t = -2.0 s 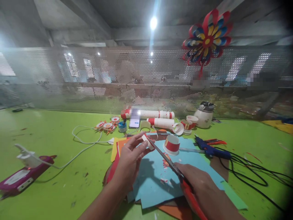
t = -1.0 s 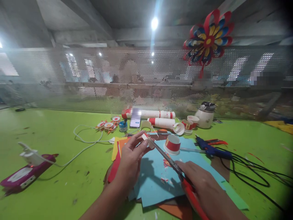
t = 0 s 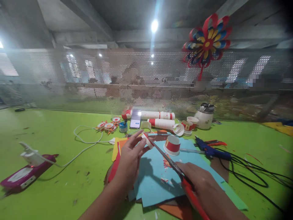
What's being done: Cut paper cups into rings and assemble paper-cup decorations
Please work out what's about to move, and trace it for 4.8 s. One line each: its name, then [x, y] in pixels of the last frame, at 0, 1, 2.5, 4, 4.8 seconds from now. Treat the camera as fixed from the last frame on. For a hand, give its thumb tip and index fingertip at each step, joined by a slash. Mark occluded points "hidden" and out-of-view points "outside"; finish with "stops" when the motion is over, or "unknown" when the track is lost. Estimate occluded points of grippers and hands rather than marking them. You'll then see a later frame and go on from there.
left hand: [147, 138]/[144, 130] [149, 140]/[148, 134] [148, 141]/[145, 134] [151, 143]/[146, 134] [151, 143]/[145, 134]

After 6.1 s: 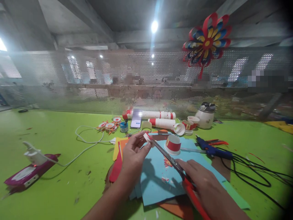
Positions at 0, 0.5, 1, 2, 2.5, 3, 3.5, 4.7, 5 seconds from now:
scissors with red and yellow handles: [180, 171] [183, 171] [185, 170] [197, 159] [200, 159] [203, 165] [202, 171] [237, 201] [237, 201]
round white paper cup base: [148, 139] [150, 140] [145, 140] [148, 162] [142, 154] [153, 172] [161, 183] [161, 179] [161, 179]
left hand: [152, 142]/[147, 133] [151, 140]/[146, 132] [140, 135]/[143, 131] [148, 144]/[150, 140] [143, 141]/[145, 139] [156, 161]/[160, 153] [160, 176]/[161, 161] [140, 127]/[141, 132] [186, 167]/[189, 151]
right hand: [184, 176]/[172, 164] [184, 171]/[173, 161] [181, 167]/[173, 164] [184, 149]/[185, 140] [190, 153]/[194, 150] [190, 160]/[193, 156] [197, 166]/[194, 158] [180, 152]/[176, 150] [177, 161]/[172, 154]

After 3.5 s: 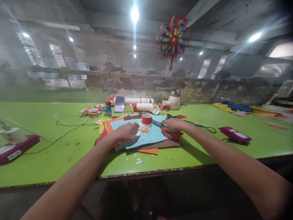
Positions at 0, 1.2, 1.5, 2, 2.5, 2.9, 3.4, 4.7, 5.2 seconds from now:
left hand: [138, 136]/[139, 128] [120, 99]/[122, 103] [153, 122]/[155, 113] [168, 146]/[171, 131] [165, 138]/[167, 127] [139, 114]/[138, 112] [139, 148]/[147, 143] [140, 143]/[142, 142] [150, 123]/[148, 123]
right hand: [164, 130]/[163, 126] [153, 120]/[150, 120] [150, 124]/[147, 122] [147, 132]/[143, 130] [136, 126]/[132, 117] [156, 115]/[155, 116] [151, 121]/[149, 124] [165, 145]/[165, 149] [149, 124]/[149, 127]

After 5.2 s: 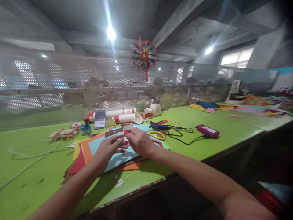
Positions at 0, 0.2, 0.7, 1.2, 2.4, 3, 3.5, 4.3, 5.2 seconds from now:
red and white bottomless paper cup: [127, 130] [127, 130] [127, 130] [127, 130] [122, 130] [112, 127] [118, 132] [121, 131] [116, 136]
left hand: [126, 138]/[126, 137] [126, 134]/[125, 135] [118, 135]/[117, 137] [107, 132]/[106, 132] [114, 140]/[113, 138] [115, 136]/[114, 143] [114, 138]/[117, 141] [119, 136]/[120, 136] [118, 134]/[114, 137]
right hand: [128, 138]/[129, 140] [124, 137]/[125, 139] [129, 133]/[128, 132] [148, 120]/[147, 122] [131, 128]/[130, 128] [120, 142]/[113, 141] [127, 124]/[126, 124] [126, 124]/[128, 129] [120, 131]/[123, 135]

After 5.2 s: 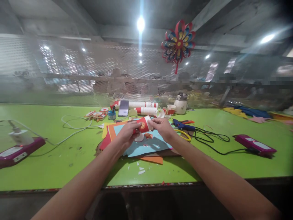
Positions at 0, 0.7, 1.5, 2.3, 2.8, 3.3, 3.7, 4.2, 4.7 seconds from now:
scissors with red and yellow handles: [179, 135] [179, 135] [179, 135] [170, 133] [176, 130] [162, 127] [158, 124] [156, 128] [156, 128]
red and white bottomless paper cup: [144, 125] [152, 120] [145, 121] [136, 121] [134, 119] [129, 101] [136, 106] [137, 107] [137, 108]
left hand: [144, 124]/[140, 126] [143, 120]/[145, 126] [146, 123]/[145, 124] [139, 122]/[137, 121] [136, 119]/[134, 119] [128, 103]/[126, 103] [136, 108]/[135, 109] [137, 109]/[137, 110] [138, 109]/[137, 112]
right hand: [147, 121]/[148, 126] [154, 115]/[155, 120] [149, 121]/[149, 126] [178, 141]/[169, 133] [174, 132]/[170, 126] [156, 126]/[157, 134] [154, 124]/[150, 130] [152, 129]/[150, 133] [152, 129]/[149, 129]

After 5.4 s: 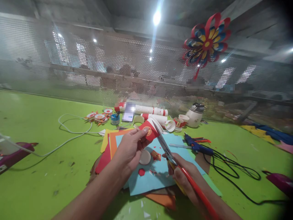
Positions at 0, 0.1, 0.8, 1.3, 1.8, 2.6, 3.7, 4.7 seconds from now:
scissors with red and yellow handles: [175, 164] [176, 165] [177, 168] [179, 169] [178, 169] [176, 169] stops
left hand: [150, 129]/[148, 131] [150, 129]/[148, 130] [150, 129]/[149, 131] [150, 129]/[149, 130] [150, 128]/[150, 130] [151, 129]/[150, 131] [154, 132]/[153, 134] [149, 128]/[153, 126]
right hand: [172, 167]/[166, 170] [172, 168]/[164, 167] [175, 170]/[162, 159] [174, 170]/[162, 159] [173, 170]/[163, 159] [172, 170]/[163, 161] [173, 171]/[164, 163] [172, 172]/[162, 166]

